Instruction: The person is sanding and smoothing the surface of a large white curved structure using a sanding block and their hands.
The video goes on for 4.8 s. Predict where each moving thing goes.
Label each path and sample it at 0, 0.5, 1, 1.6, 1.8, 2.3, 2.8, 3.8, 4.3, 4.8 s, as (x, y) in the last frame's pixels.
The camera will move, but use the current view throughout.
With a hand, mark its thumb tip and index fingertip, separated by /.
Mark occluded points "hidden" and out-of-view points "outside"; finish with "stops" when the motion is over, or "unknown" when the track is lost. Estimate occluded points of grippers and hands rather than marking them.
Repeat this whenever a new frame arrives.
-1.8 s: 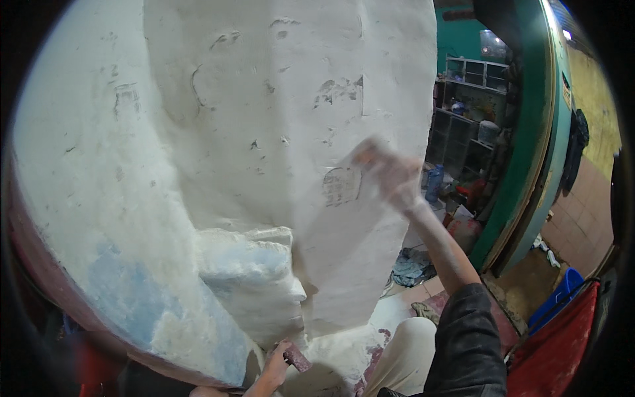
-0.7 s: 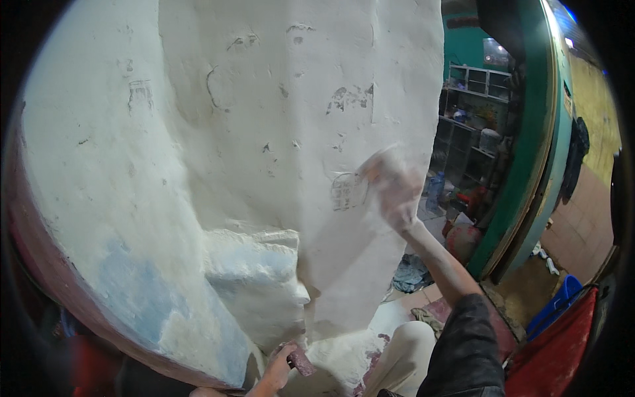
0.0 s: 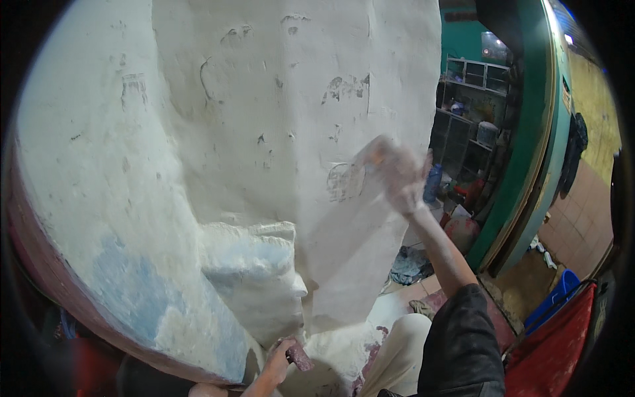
dark red sandpaper piece: (377, 153) (370, 159) (377, 172) (378, 178) (376, 175) (342, 138) (366, 157) (365, 160) (317, 153) (340, 157)
right hand: (388, 171)/(386, 155) (372, 187)/(364, 169) (375, 194)/(366, 173) (375, 198)/(368, 176) (372, 197)/(368, 171) (342, 169)/(337, 135) (366, 186)/(360, 157) (375, 185)/(362, 163) (337, 179)/(313, 163) (357, 183)/(332, 168)

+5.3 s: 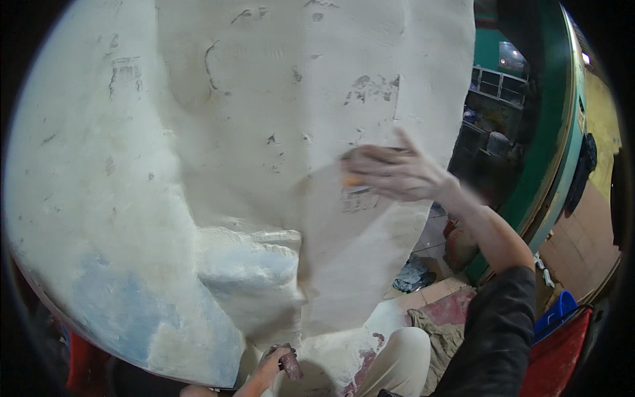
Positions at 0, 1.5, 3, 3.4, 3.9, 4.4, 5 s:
dark red sandpaper piece: (363, 165) (405, 133) (418, 161) (412, 223) (462, 48) (456, 45) (394, 157)
left hand: (287, 349)/(290, 347) (282, 349)/(286, 346) (284, 349)/(288, 363) (289, 347)/(294, 350) stops
right hand: (380, 191)/(355, 174) (400, 156)/(403, 117) (416, 171)/(421, 145) (409, 219)/(422, 199) (443, 54)/(471, 33) (446, 48)/(465, 24) (376, 164)/(401, 131)

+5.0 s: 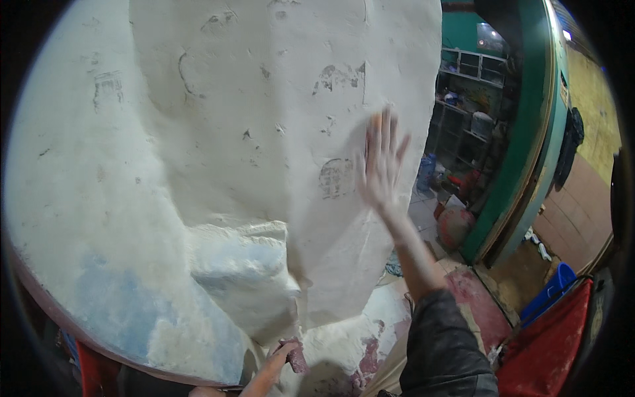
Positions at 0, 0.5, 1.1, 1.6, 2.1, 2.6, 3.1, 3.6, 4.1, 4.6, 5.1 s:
dark red sandpaper piece: (373, 142) (381, 172) (372, 193) (366, 209) (403, 133) (384, 185) (364, 229) (365, 228) (367, 227) (368, 225) hidden
right hand: (356, 151)/(378, 116) (370, 172)/(386, 142) (398, 32)/(419, 6) (353, 212)/(368, 184) (391, 132)/(411, 105) (404, 68)/(430, 42) (352, 227)/(372, 203) (388, 91)/(412, 61) (389, 103)/(410, 73) (359, 219)/(379, 194) (410, 95)/(435, 69)

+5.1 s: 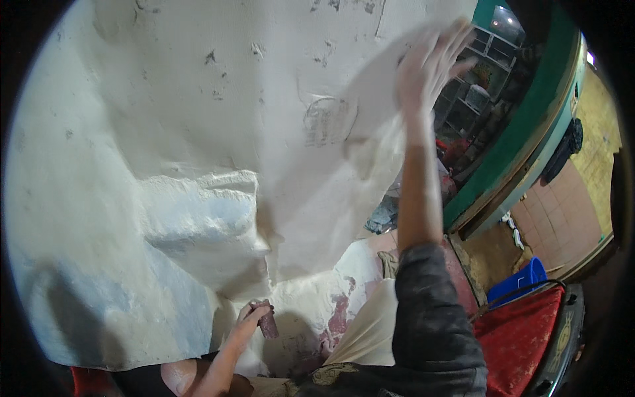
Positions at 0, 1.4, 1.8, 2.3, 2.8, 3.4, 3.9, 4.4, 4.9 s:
right hand: (423, 39)/(457, 20) outside (343, 184)/(365, 162) (426, 59)/(458, 40) (404, 86)/(442, 65) (367, 194)/(391, 176) (420, 101)/(449, 80) (420, 85)/(451, 66) (378, 170)/(404, 151)

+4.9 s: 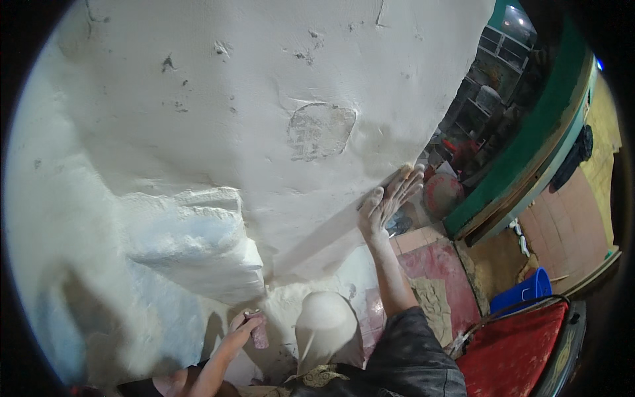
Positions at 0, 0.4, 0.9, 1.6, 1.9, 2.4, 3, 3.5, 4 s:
dark red sandpaper piece: hidden (426, 81) (436, 69) (450, 54) (456, 47) (272, 306) (279, 313) (267, 312) (260, 320)
left hand: (258, 319)/(260, 319) (256, 318)/(258, 318) (259, 320)/(259, 321) (259, 320)/(259, 320) (261, 317)/(261, 317) (255, 316)/(254, 318) (270, 319)/(275, 318) (262, 322)/(272, 323) (255, 316)/(263, 316)
right hand: (382, 182)/(412, 160) (450, 41)/(481, 16) (421, 110)/(457, 83) (434, 74)/(466, 45) (485, 24)/(500, 4) (271, 280)/(268, 268) (271, 299)/(261, 302) (255, 297)/(246, 301) (253, 297)/(247, 303)

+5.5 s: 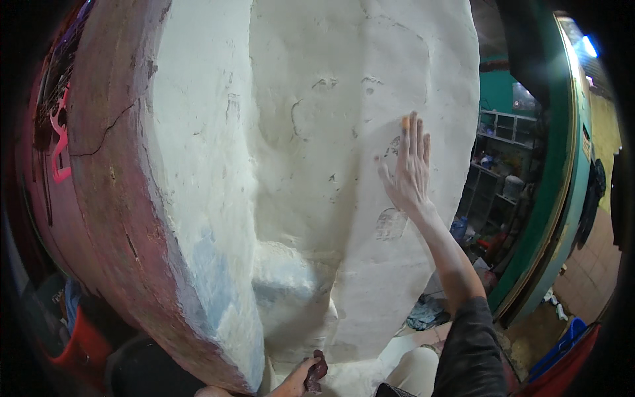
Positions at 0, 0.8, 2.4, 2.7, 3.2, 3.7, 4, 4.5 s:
left hand: (315, 356)/(323, 361) (324, 358)/(325, 362) (322, 358)/(321, 362) (312, 353)/(310, 358) (327, 356)/(323, 365) (321, 357)/(320, 366) stops
right hand: (381, 155)/(407, 117) (389, 76)/(421, 48) (361, 332)/(352, 319) (335, 297)/(335, 268) (317, 306)/(305, 274) (278, 290)/(272, 245) (278, 285)/(268, 246) (267, 225)/(257, 169)

